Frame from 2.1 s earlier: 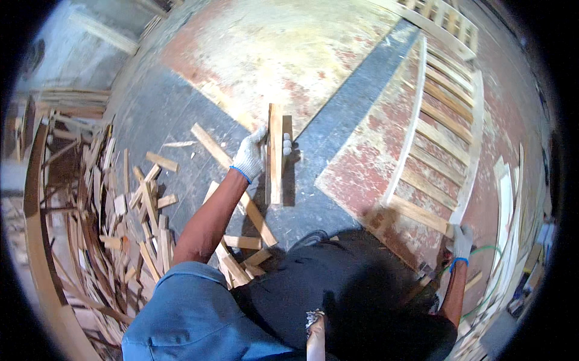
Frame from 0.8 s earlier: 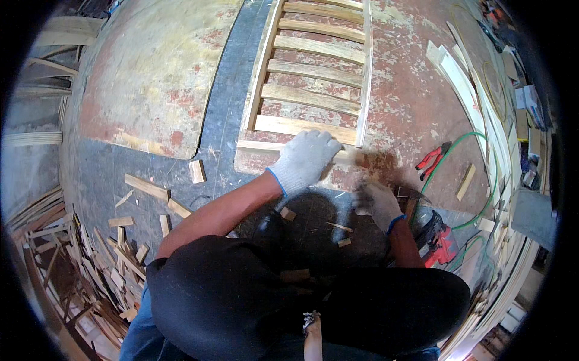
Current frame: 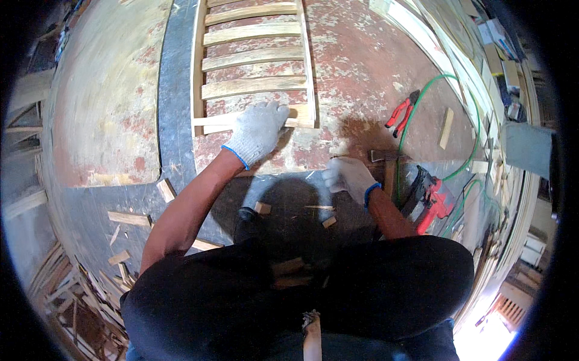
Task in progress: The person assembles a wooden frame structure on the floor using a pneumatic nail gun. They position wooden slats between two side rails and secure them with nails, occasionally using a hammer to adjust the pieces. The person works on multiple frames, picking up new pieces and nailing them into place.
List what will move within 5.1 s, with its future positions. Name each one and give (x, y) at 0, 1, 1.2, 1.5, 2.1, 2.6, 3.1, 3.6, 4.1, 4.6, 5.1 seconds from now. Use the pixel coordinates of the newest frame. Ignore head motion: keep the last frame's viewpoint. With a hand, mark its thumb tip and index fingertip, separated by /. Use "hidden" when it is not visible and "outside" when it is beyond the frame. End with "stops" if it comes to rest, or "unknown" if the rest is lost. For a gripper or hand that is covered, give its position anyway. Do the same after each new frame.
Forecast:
claw hammer with wooden handle: (389, 176) (389, 176) (389, 176) (389, 176) (389, 176) (388, 181) (371, 148) (365, 129) (370, 158) (376, 121) (381, 129)
left hand: (284, 130)/(280, 116) (283, 125)/(286, 111) (281, 126)/(283, 112) (287, 126)/(284, 110) (284, 126)/(281, 110) (284, 126)/(277, 108) (281, 126)/(275, 112) (282, 124)/(276, 112) (284, 116)/(277, 101) (282, 121)/(273, 108) (278, 127)/(270, 117)
right hand: (332, 161)/(329, 169) (334, 162)/(332, 170) (333, 163)/(334, 170) (333, 162)/(333, 170) (337, 164)/(336, 171) (374, 189)/(390, 187) (358, 153)/(373, 146) (355, 138)/(369, 134) (357, 165)/(364, 163) (361, 134)/(369, 134) (358, 138)/(373, 131)

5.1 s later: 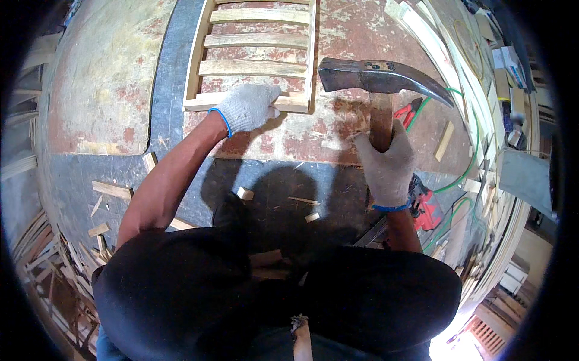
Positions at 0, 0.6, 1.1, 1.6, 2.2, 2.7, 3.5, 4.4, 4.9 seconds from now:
slatted wooden frame: (256, 38) (256, 38) (256, 38) (256, 38) (256, 38) (249, 12) (257, 18) (267, 30) (265, 31)
pale wooden slat: (246, 102) (251, 101) (249, 100) (249, 102) (246, 102) (257, 102) (259, 105) (257, 102) (246, 106)
claw hammer with wooden handle: (381, 126) (356, 137) (352, 129) (356, 144) (332, 177) (336, 178) stops
left hand: (275, 111)/(268, 100) (277, 110)/(274, 98) (277, 112)/(278, 96) (278, 110)/(278, 96) (277, 113)/(280, 99) (206, 109)/(209, 98) (209, 117)/(211, 104) (219, 105)/(230, 86) (295, 113)/(289, 100)
right hand: (356, 133)/(372, 128) (346, 145)/(360, 137) (347, 142)/(361, 139) (356, 151)/(362, 141) (330, 176)/(335, 165) (320, 108)/(312, 86) (313, 115)/(307, 99) (375, 136)/(383, 123) (404, 233)/(416, 231)

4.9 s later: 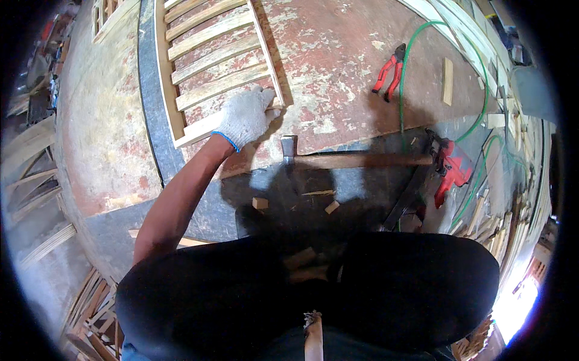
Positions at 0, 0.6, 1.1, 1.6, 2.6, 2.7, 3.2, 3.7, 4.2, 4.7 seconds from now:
slatted wooden frame: (214, 50) (214, 50) (214, 50) (214, 50) (220, 80) (219, 81) (212, 52) stops
red pneumatic nail gun: (445, 173) (442, 176) (441, 177) (441, 175) (440, 162) (440, 162) (440, 162) (440, 177) (459, 186) (415, 134)
left hand: (274, 113)/(264, 103) (279, 110)/(263, 102) (281, 110)/(265, 103) (277, 111)/(267, 97) (276, 113)/(269, 105) (274, 114)/(269, 108) (275, 112)/(268, 100) (234, 127)/(234, 106) (227, 128)/(222, 116) (228, 129)/(224, 116)
right hand: (435, 194)/(448, 188) (433, 184)/(434, 182) (436, 178)/(436, 177) (438, 178)/(442, 178) (304, 121)/(291, 97) (304, 121)/(290, 97) (311, 122)/(303, 101) (441, 191)/(441, 190) (464, 195)/(461, 190) (434, 151)/(428, 157)

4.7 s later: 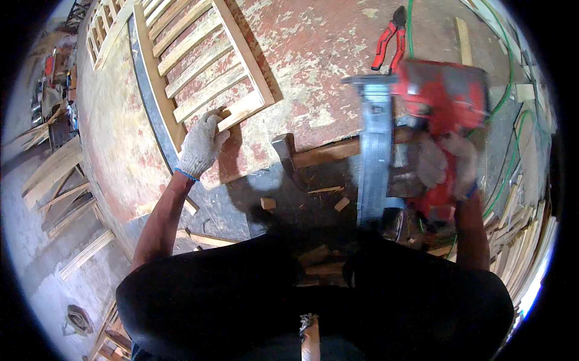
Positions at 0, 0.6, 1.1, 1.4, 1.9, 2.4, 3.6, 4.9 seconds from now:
slatted wooden frame: (194, 59) (194, 59) (194, 59) (194, 59) (194, 59) (194, 59) (163, 133) (184, 149)
pale wooden slat: (224, 123) (226, 126) (225, 127) (223, 128) (224, 127) (224, 129) (243, 160) (217, 36)
red pneumatic nail gun: (425, 122) (349, 98) (345, 94) (351, 92) (339, 90) (393, 87) (373, 94) (419, 89)
left hand: (227, 133)/(221, 121) (226, 135)/(222, 124) (226, 135)/(222, 123) (223, 135)/(220, 125) (223, 134)/(220, 123) (197, 115)/(192, 108) (171, 189)/(173, 181) (228, 143)/(228, 137)
right hand: (454, 140)/(446, 148) (363, 107)/(379, 127) (360, 103)/(375, 126) (366, 103)/(380, 125) (360, 110)/(352, 127) (425, 88)/(414, 94) (251, 125)/(244, 114) (419, 105)/(428, 103)

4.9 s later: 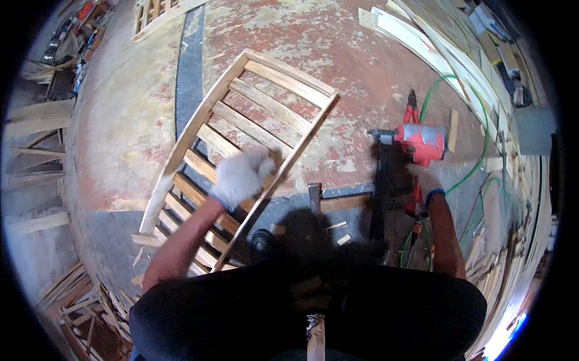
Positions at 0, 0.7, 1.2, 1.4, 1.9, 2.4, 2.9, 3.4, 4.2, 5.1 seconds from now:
slatted wooden frame: (231, 153) (266, 137) (266, 137) (266, 137) (266, 137) (266, 137) (266, 137) (266, 137) (266, 137) (234, 158)
pale wooden slat: (291, 72) (304, 75) (292, 73) (291, 73) (291, 75) (292, 75) (291, 75) (291, 74) stops
red pneumatic nail gun: (413, 158) (422, 141) (384, 119) (386, 121) (378, 143) (366, 150) (366, 149) (369, 152) (370, 150) (377, 162)
left hand: (272, 164)/(267, 159) (323, 94)/(317, 81) (307, 95)/(304, 78) (313, 93)/(302, 79) (309, 90)/(302, 79) (303, 87)/(302, 77) (301, 87)/(301, 77) (302, 87)/(300, 77) (300, 86)/(301, 77) (188, 144)/(185, 146)
right hand: (410, 170)/(416, 170) (431, 140)/(421, 152) (382, 122)/(381, 131) (386, 124)/(384, 137) (386, 146)/(381, 155) (373, 153)/(365, 163) (367, 153)/(362, 161) (373, 156)/(355, 154) (376, 153)/(357, 149) (374, 175)/(380, 187)

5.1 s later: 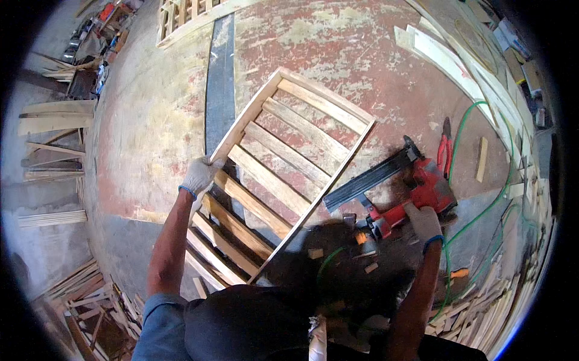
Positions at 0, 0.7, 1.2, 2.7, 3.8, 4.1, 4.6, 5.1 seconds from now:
slatted wooden frame: (270, 179) (256, 100) (286, 114) stops
red pneumatic nail gun: (412, 191) (414, 193) (413, 190) (401, 163) (394, 173) (389, 177) (378, 185) (401, 168)
wooden plank with dark knot: hidden hidden hidden (224, 291) (207, 303) (213, 296) stops
left hand: (221, 161)/(218, 161) (191, 74)/(191, 86) (243, 185)/(240, 169) (213, 337)/(213, 336) (206, 313)/(209, 307) (203, 320)/(209, 317) (223, 343)/(223, 345) (231, 333)/(226, 330)
right hand: (408, 205)/(412, 215) (410, 210)/(409, 209) (418, 190)/(413, 186) (404, 135)/(406, 144) (388, 151)/(391, 160) (385, 156)/(388, 164) (367, 165)/(371, 173) (391, 153)/(394, 162)

